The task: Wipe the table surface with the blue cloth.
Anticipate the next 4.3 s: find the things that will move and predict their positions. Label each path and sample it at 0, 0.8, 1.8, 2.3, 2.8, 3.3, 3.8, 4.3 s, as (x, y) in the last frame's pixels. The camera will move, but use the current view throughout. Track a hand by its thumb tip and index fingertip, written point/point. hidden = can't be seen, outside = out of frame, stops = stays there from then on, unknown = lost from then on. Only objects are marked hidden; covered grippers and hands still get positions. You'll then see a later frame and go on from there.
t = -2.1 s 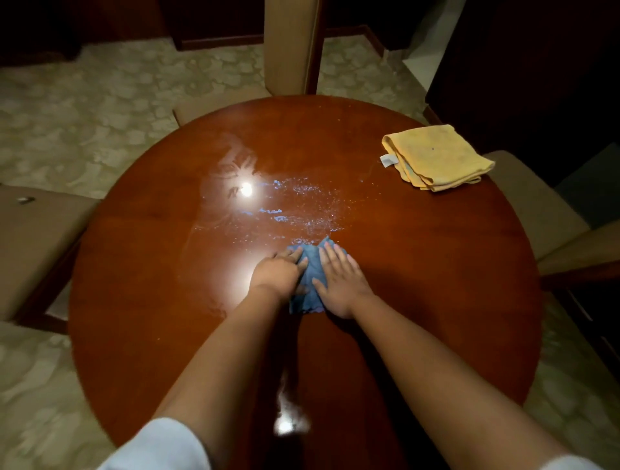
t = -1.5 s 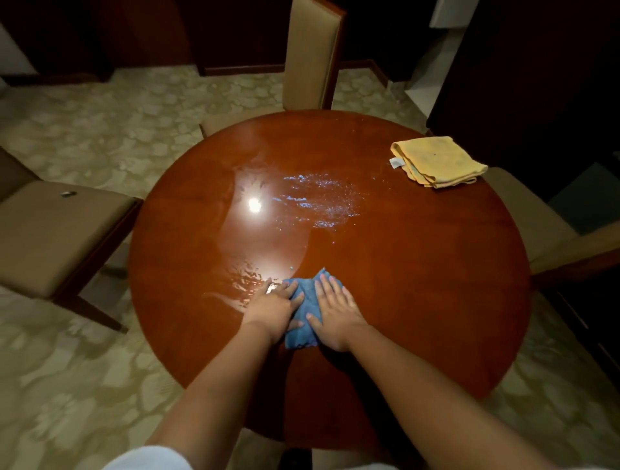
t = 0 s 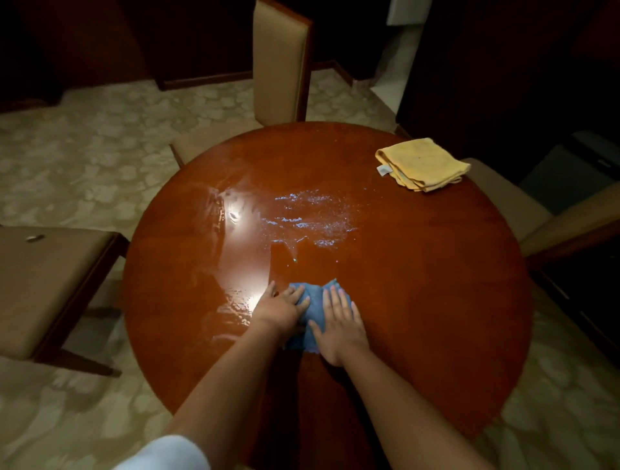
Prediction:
blue cloth: (313, 315) (327, 255) (293, 310) (297, 247) (290, 270) (242, 310) (267, 251) (271, 245)
left hand: (307, 322)/(310, 292) (315, 257)/(321, 236) (280, 324)/(286, 287) (283, 247)/(293, 228) (274, 273)/(290, 249) (232, 321)/(244, 287) (257, 249)/(271, 232) (259, 243)/(276, 227)
right hand: (308, 314)/(329, 286) (322, 254)/(339, 233) (288, 313)/(310, 283) (291, 248)/(313, 228) (285, 272)/(309, 251) (236, 314)/(267, 289) (260, 252)/(288, 236) (262, 248)/(291, 234)

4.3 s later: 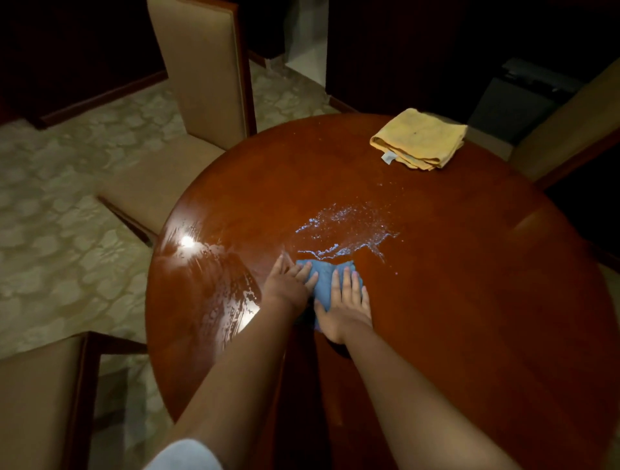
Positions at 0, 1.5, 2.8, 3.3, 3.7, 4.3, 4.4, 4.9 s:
blue cloth: (324, 290) (291, 269) (284, 260) (253, 287) (223, 318) (280, 262) (294, 252) (307, 247)
left hand: (312, 294)/(318, 266) (278, 274)/(286, 249) (265, 259)/(288, 241) (233, 282)/(263, 267) (205, 306)/(239, 292) (263, 252)/(295, 239) (278, 239)/(310, 231) (288, 241)/(319, 227)
right hand: (317, 297)/(338, 267) (283, 275)/(308, 250) (268, 260)/(304, 256) (244, 286)/(282, 278) (216, 327)/(254, 311) (270, 263)/(308, 254) (283, 253)/(320, 245) (298, 248)/(334, 241)

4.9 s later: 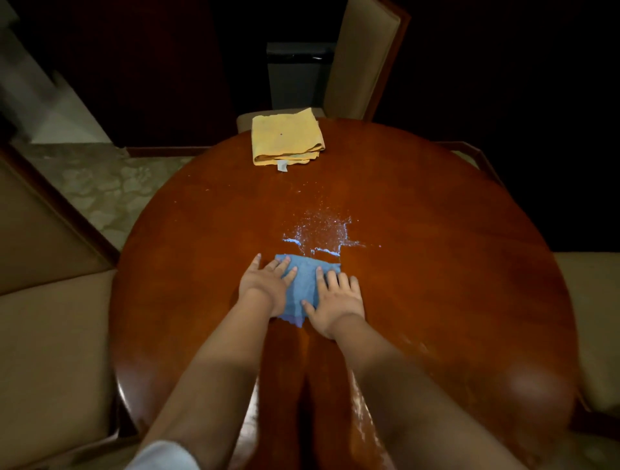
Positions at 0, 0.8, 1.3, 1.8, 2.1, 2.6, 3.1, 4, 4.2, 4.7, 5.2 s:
blue cloth: (305, 288) (338, 333) (340, 270) (321, 287) (308, 330) (302, 280) (306, 256) (333, 354) (357, 325) (353, 257) (311, 322)
left hand: (284, 299)/(295, 263) (317, 347)/(329, 309) (336, 279)/(330, 252) (303, 302)/(307, 269) (281, 346)/(292, 304) (275, 287)/(291, 255) (280, 267)/(295, 235) (311, 376)/(323, 328) (338, 340)/(349, 300) (351, 268)/(344, 248) (298, 333)/(296, 299)
right hand: (303, 295)/(321, 263) (341, 339)/(363, 300) (352, 259)/(352, 234) (328, 286)/(339, 259) (313, 330)/(329, 297) (307, 280)/(323, 255) (311, 258)/(324, 239) (348, 351)/(361, 317) (371, 321)/(383, 291) (364, 251)/(361, 224) (320, 329)/(329, 286)

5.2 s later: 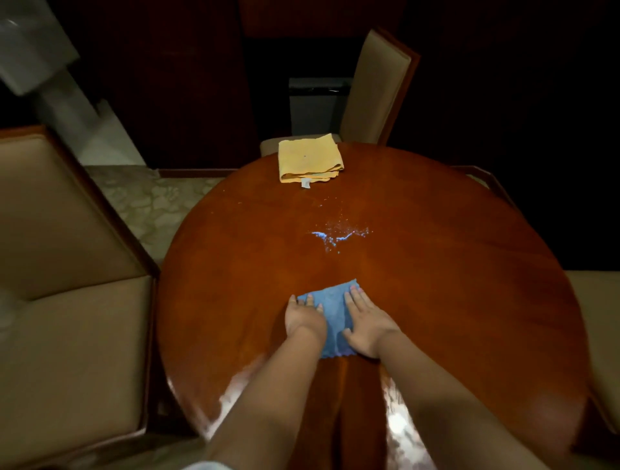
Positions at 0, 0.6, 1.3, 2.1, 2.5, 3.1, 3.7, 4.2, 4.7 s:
blue cloth: (332, 319) (267, 388) (255, 266) (218, 208) (251, 204) (291, 225) (311, 247) (337, 240) (344, 225)
left hand: (321, 328)/(319, 298) (247, 403)/(254, 358) (242, 273)/(248, 248) (203, 205)/(224, 190) (237, 197)/(265, 191) (271, 220)/(310, 215) (285, 236)/(321, 231) (324, 241)/(341, 222) (325, 226)/(334, 211)
right hand: (341, 325)/(349, 288) (263, 404)/(288, 354) (253, 273)/(275, 245) (207, 221)/(233, 229) (231, 214)/(258, 228) (271, 227)/(304, 228) (312, 247)/(340, 249) (343, 239)/(368, 227) (353, 219)/(352, 201)

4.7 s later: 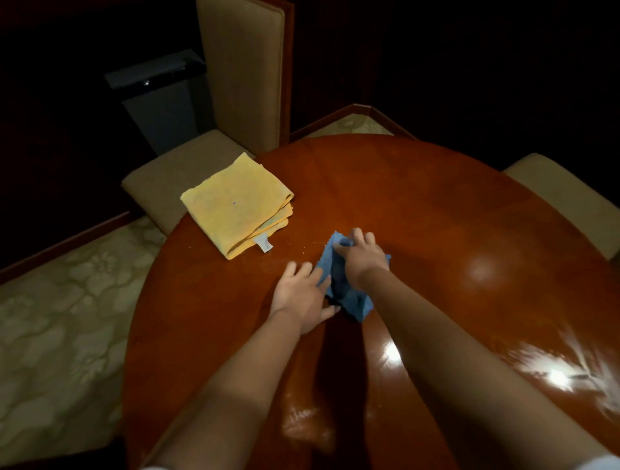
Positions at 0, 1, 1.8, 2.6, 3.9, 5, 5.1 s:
blue cloth: (349, 275) (306, 254) (268, 283) (260, 288) (256, 302) (247, 329) (254, 340)
left hand: (342, 300)/(331, 267) (286, 285)/(271, 279) (250, 339)/(251, 330) (236, 300)/(250, 287) (226, 327)/(224, 336) (224, 339)/(219, 336) (230, 354)/(225, 348)
right hand: (357, 263)/(337, 237) (298, 251)/(281, 245) (262, 283)/(237, 298) (281, 289)/(271, 280) (284, 287)/(282, 294) (218, 339)/(228, 294) (230, 352)/(233, 306)

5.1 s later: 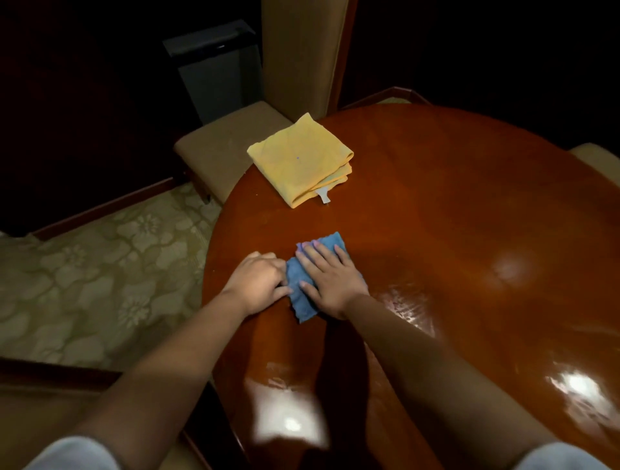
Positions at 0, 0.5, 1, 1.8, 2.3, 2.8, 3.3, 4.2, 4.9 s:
blue cloth: (319, 276) (411, 350) (418, 280) (324, 255) (302, 338) (399, 394) (356, 306) (313, 410) (389, 288)
left hand: (299, 284)/(291, 281) (384, 359)/(374, 350) (371, 265)/(369, 253) (290, 235)/(293, 241) (260, 333)/(257, 330) (365, 388)/(364, 373) (339, 279)/(344, 277) (279, 386)/(274, 406) (374, 263)/(373, 265)
right hand: (301, 280)/(297, 247) (392, 353)/(388, 324) (410, 268)/(412, 241) (307, 247)/(312, 219) (277, 344)/(273, 303) (381, 398)/(379, 346) (339, 301)/(349, 263) (288, 425)/(280, 365) (375, 280)/(388, 248)

